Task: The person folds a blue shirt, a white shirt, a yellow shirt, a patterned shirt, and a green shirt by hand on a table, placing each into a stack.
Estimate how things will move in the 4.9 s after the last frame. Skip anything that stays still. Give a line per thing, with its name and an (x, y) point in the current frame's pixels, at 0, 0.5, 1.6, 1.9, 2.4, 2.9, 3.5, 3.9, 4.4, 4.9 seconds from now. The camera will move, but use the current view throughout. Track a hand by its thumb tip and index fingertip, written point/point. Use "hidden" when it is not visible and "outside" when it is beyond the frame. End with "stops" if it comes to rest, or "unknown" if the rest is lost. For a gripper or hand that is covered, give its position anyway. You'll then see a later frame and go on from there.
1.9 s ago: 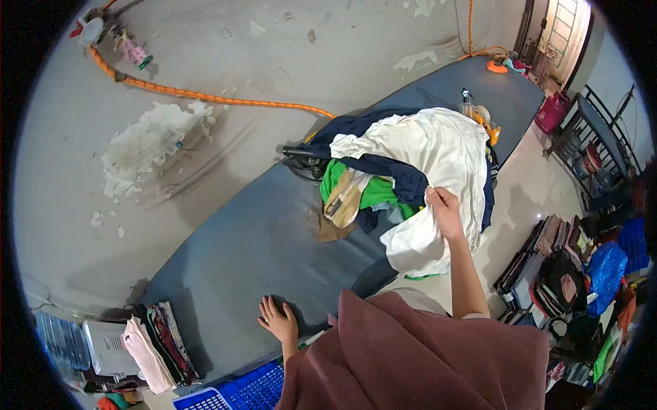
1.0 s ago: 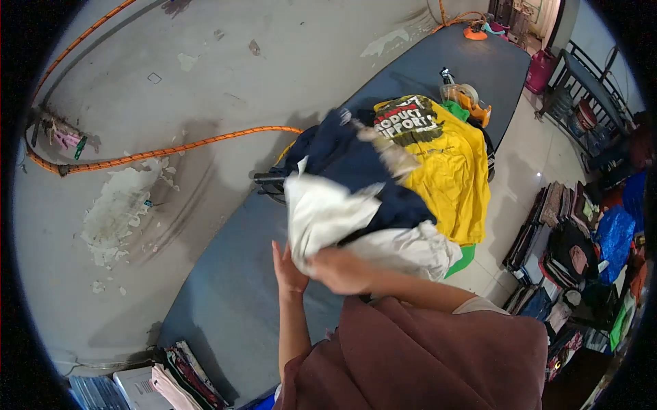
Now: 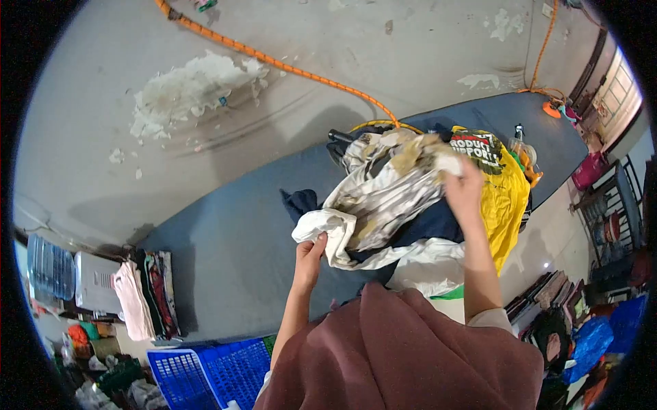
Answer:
navy blue T-shirt with white print: (421, 228) (421, 228) (352, 238) (352, 231) (249, 238) (256, 238) (253, 247) (263, 261) (270, 266) (229, 253)
white T-shirt: (354, 251) (325, 256) (295, 265) (295, 269) (337, 275) (339, 256) (465, 199) stops
beige patterned shirt: (395, 184) (479, 176) (318, 230) stops
left hand: (323, 236)/(329, 231) (307, 260)/(318, 256) (321, 285)/(292, 272) (358, 281)/(357, 271) (154, 276)/(155, 269) (271, 294)/(249, 284) (287, 287)/(283, 287) (255, 223)/(240, 207) (189, 199)/(192, 200) (176, 304)/(187, 298)
right hand: (448, 169)/(444, 156) (532, 163)/(542, 157) (412, 220)/(412, 219) (401, 200)/(406, 197) (372, 298)/(381, 261) (411, 211)/(421, 197) (418, 191)/(420, 180) (249, 292)/(260, 286) (288, 233)/(327, 209) (372, 239)/(368, 236)

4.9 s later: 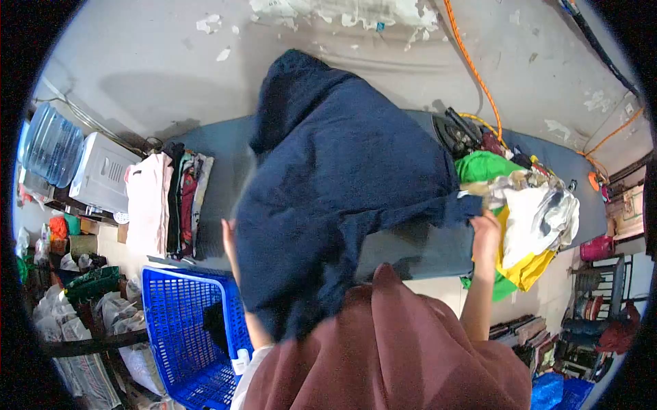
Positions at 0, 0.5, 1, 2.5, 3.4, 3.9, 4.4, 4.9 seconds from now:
navy blue T-shirt with white print: (334, 179) (374, 179) (365, 198) (227, 161) (300, 202) (295, 182) (284, 64) (309, 150)
left hand: (221, 220)/(231, 216) (311, 219)/(310, 222) (260, 251)/(262, 260) (65, 215)/(66, 195) (206, 204)/(224, 213) (185, 202)/(192, 207) (146, 61)/(157, 61) (212, 188)/(204, 181)
right hand: (479, 219)/(478, 215) (440, 214)/(452, 211) (464, 253)/(470, 245) (577, 147)/(570, 112) (469, 195)/(462, 193) (491, 180)/(495, 168) (482, 8)/(487, 14) (446, 157)/(463, 148)

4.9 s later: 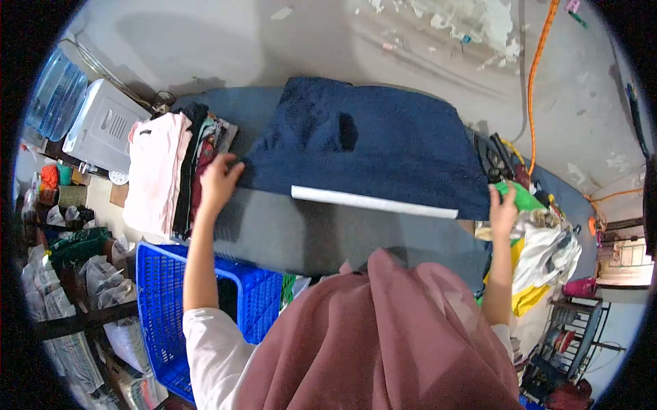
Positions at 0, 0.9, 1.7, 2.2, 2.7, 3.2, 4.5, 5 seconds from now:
navy blue T-shirt with white print: (370, 149) (349, 202) (354, 202) (371, 199) (369, 186) (367, 213) (346, 222) (348, 225)
left hand: (241, 166)/(232, 156) (234, 242)/(230, 228) (251, 205)/(278, 214) (267, 212)/(247, 194) (312, 128)/(291, 118) (267, 204)/(279, 195) (261, 173)/(279, 191) (271, 186)/(268, 194)
right hand: (493, 188)/(508, 182) (482, 251)/(489, 247) (326, 246)/(320, 249) (336, 257)/(329, 237) (465, 176)/(459, 152) (470, 239)/(471, 225) (343, 186)/(342, 190) (348, 188)/(348, 193)

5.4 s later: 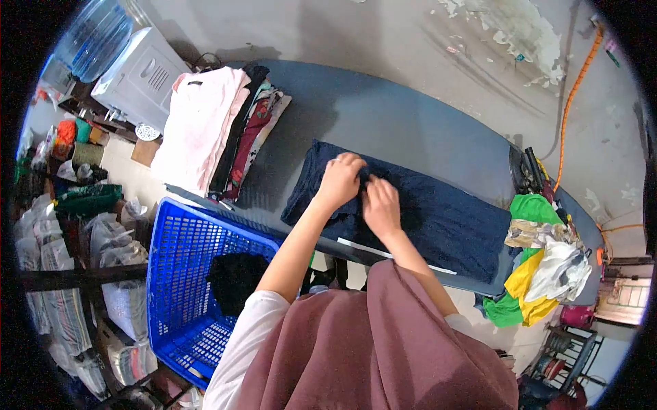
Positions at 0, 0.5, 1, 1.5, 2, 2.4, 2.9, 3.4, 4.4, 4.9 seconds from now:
navy blue T-shirt with white print: (402, 213) (422, 218) (425, 221) (429, 219) (431, 220) (422, 218) (422, 218) (363, 188) (407, 206) (397, 201)
left hand: (357, 175)/(364, 164) (356, 193)/(357, 186) (351, 185)/(359, 166) (386, 161)/(392, 158) (373, 172)/(378, 156) (364, 195)/(359, 171) (396, 211)/(384, 189) (373, 243)/(385, 241) (340, 230)/(346, 223) (315, 176)/(339, 167)
right hand: (367, 194)/(370, 184) (375, 211)/(380, 201) (378, 213)/(382, 206) (375, 212)/(380, 206) (375, 213)/(381, 206) (434, 218)/(445, 205) (489, 237)/(498, 240) (379, 156)/(374, 142) (407, 202)/(415, 195) (457, 248)/(438, 236)

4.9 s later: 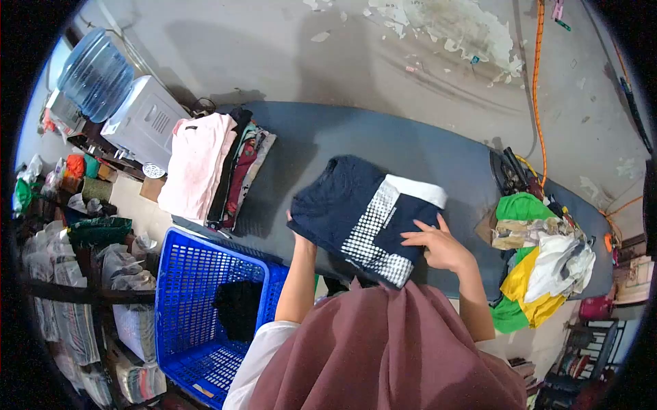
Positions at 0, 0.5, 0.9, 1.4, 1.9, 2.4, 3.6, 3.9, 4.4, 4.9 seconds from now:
navy blue T-shirt with white print: (368, 217) (369, 219) (371, 220) (376, 219) (388, 201) (382, 213) (160, 138) (184, 155) (192, 157) (199, 161)
left hand: (295, 202)/(317, 193) (307, 225)/(300, 225) (304, 223)/(294, 223) (339, 167)/(325, 162) (340, 163)/(331, 168) (317, 201)/(310, 198) (105, 161)/(106, 142) (148, 192)/(148, 190) (204, 160)/(187, 148) (252, 167)/(227, 154)
right hand: (431, 254)/(409, 245) (383, 283)/(382, 248) (401, 281)/(394, 262) (431, 201)/(432, 194) (438, 203)/(441, 203) (424, 200)/(427, 188) (182, 127)/(190, 107) (192, 193)/(198, 180) (241, 213)/(243, 204) (519, 241)/(537, 233)

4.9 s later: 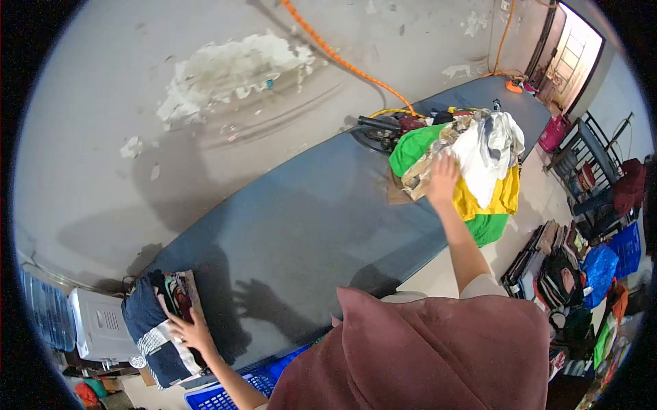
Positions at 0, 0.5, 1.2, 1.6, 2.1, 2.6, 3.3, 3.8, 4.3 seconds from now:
white T-shirt: (488, 152) (495, 138) (380, 195) (329, 195) (342, 226) (418, 182) (305, 173) (367, 178) (292, 256)
left hand: (192, 310)/(169, 314) (352, 261)/(334, 251) (321, 227)/(334, 215) (242, 238)/(241, 228) (245, 303)/(246, 292) (330, 236)/(283, 212) (167, 225)/(162, 211) (354, 298)/(346, 289) (291, 340)/(289, 343)
right hand: (429, 178)/(437, 157) (483, 153)/(484, 152) (429, 238)/(420, 239) (447, 148)/(441, 144) (424, 138)/(417, 137) (513, 83)/(507, 81) (444, 33)/(442, 33) outside (264, 186)/(257, 162)

